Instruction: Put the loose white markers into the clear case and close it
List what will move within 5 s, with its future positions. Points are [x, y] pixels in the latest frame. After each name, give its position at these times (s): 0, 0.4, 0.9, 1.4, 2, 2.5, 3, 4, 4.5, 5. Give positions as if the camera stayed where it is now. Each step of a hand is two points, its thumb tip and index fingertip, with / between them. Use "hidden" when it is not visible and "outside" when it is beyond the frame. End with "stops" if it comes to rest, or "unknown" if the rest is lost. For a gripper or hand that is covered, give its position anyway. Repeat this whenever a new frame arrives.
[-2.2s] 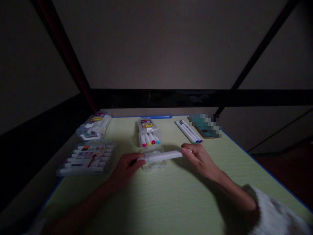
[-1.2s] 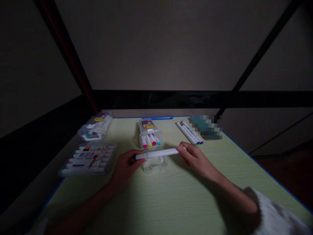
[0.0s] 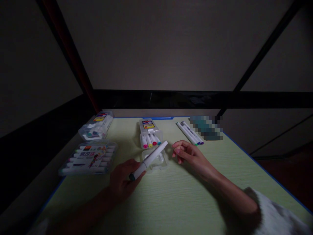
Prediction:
white marker with dark teal ends: [149, 161] [149, 161] [149, 160] [149, 158] [150, 157] [153, 153] [155, 151] [156, 147] [158, 145] [159, 143]
left hand: [141, 172]/[138, 167] [144, 171]/[144, 172] [143, 172]/[144, 174] [143, 173]/[146, 171] [145, 171]/[148, 166] [146, 170]/[153, 162] [146, 171]/[153, 161] [149, 170]/[155, 153] [150, 171]/[156, 158] [152, 172]/[156, 173]
right hand: [174, 149]/[173, 149] [173, 150]/[172, 149] [172, 152]/[171, 152] [168, 159]/[170, 163] [167, 181]/[159, 177] [167, 191]/[152, 165] [167, 188]/[154, 162] [170, 179]/[156, 155] [172, 172]/[161, 153] [171, 168]/[163, 150]

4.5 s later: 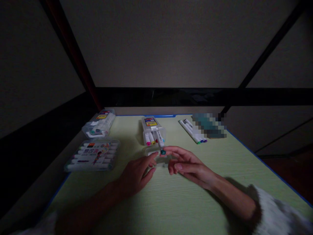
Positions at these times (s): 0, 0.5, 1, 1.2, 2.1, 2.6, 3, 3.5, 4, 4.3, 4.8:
left hand: [154, 168]/[160, 155] [155, 169]/[159, 170] [154, 174]/[161, 177] [154, 176]/[161, 180] [154, 179]/[160, 184] [154, 179]/[160, 184] [155, 179]/[160, 184] [155, 180]/[160, 184] [156, 180]/[160, 184] [156, 180]/[164, 178] [155, 179]/[161, 178]
right hand: [176, 169]/[165, 150] [175, 164]/[167, 147] [175, 159]/[168, 144] [175, 159]/[168, 144] [173, 156]/[168, 142] [174, 156]/[168, 144] [173, 159]/[166, 146] [173, 160]/[166, 146] [173, 156]/[168, 149] [178, 146]/[180, 152] [199, 139]/[199, 139]

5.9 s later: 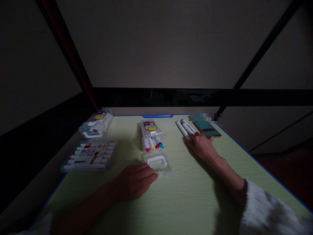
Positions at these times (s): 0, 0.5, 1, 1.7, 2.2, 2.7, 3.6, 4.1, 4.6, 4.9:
white marker with bright green ends: [184, 132] [179, 130] [175, 126] [164, 133] [158, 140] [153, 150] [158, 152] [158, 153] [163, 154] [163, 154]
left hand: [151, 179]/[158, 178] [150, 180]/[157, 178] [150, 180]/[158, 178] [148, 172]/[157, 163] [148, 168]/[155, 152] [148, 167]/[151, 147] [139, 157]/[143, 154] [143, 158]/[144, 156] [142, 159]/[143, 165] [142, 157]/[138, 168]
right hand: [189, 141]/[192, 143] [184, 140]/[188, 145] [183, 138]/[185, 146] [176, 147]/[177, 152] [173, 152]/[175, 156] [171, 158]/[175, 157] [177, 147]/[178, 146] [179, 147]/[179, 145] [183, 151]/[182, 150] [182, 151]/[180, 152]

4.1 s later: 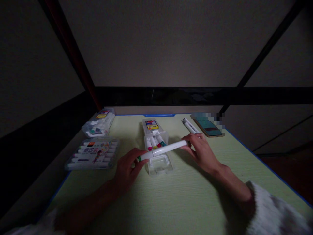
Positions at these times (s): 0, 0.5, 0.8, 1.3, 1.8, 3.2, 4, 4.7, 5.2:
white marker with bright green ends: [163, 150] [167, 152] [166, 152] [171, 156] [171, 154] [177, 151] [172, 150] [170, 147] [168, 149]
left hand: [146, 157]/[147, 154] [145, 157]/[145, 164] [144, 156]/[141, 167] [146, 155]/[148, 159] [148, 155]/[151, 149] [148, 159]/[151, 145] [150, 160]/[154, 148] [151, 161]/[157, 149] [151, 162]/[158, 152]
right hand: [182, 146]/[182, 143] [186, 149]/[185, 148] [186, 150]/[183, 150] [192, 159]/[187, 154] [192, 161]/[189, 156] [197, 157]/[199, 152] [188, 160]/[188, 160] [182, 161]/[182, 161] [176, 163]/[178, 161]

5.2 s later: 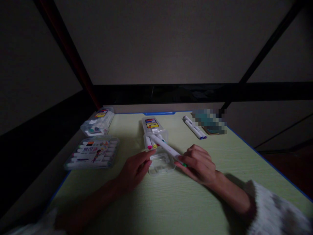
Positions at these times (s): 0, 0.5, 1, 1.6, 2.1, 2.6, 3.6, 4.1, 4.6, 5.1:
left hand: [150, 161]/[157, 151] [151, 171]/[164, 161] [155, 174]/[168, 163] [155, 172]/[167, 162] [155, 172]/[166, 161] stops
right hand: [176, 162]/[177, 161] [174, 163]/[176, 163] [174, 164]/[175, 164] [173, 166]/[170, 162] [171, 165]/[166, 159] [171, 163]/[164, 158] [172, 162]/[167, 158] [172, 162]/[167, 158] [172, 161]/[166, 157] [173, 163]/[171, 166]

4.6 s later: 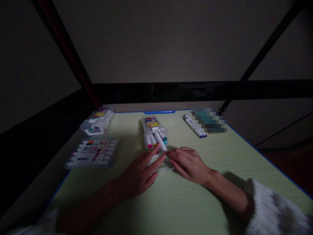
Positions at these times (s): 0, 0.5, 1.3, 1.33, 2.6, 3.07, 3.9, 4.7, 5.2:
white marker with bright green ends: [161, 144] [162, 143] [162, 144] [162, 144] [158, 140] [158, 139] [157, 138] [155, 137] [155, 137]
left hand: [155, 171]/[166, 156] [155, 171]/[166, 157] [155, 171]/[166, 158] [155, 171]/[166, 158] [155, 170]/[162, 151] [155, 171]/[162, 151] [155, 171]/[162, 152] [154, 171]/[163, 156] [156, 171]/[155, 174]
right hand: [172, 160]/[166, 156] [172, 162]/[171, 165] [171, 160]/[170, 162] [171, 160]/[170, 162] [170, 160]/[162, 153] [170, 160]/[161, 152] [168, 159]/[160, 149] [167, 160]/[159, 147] [168, 159]/[161, 154]

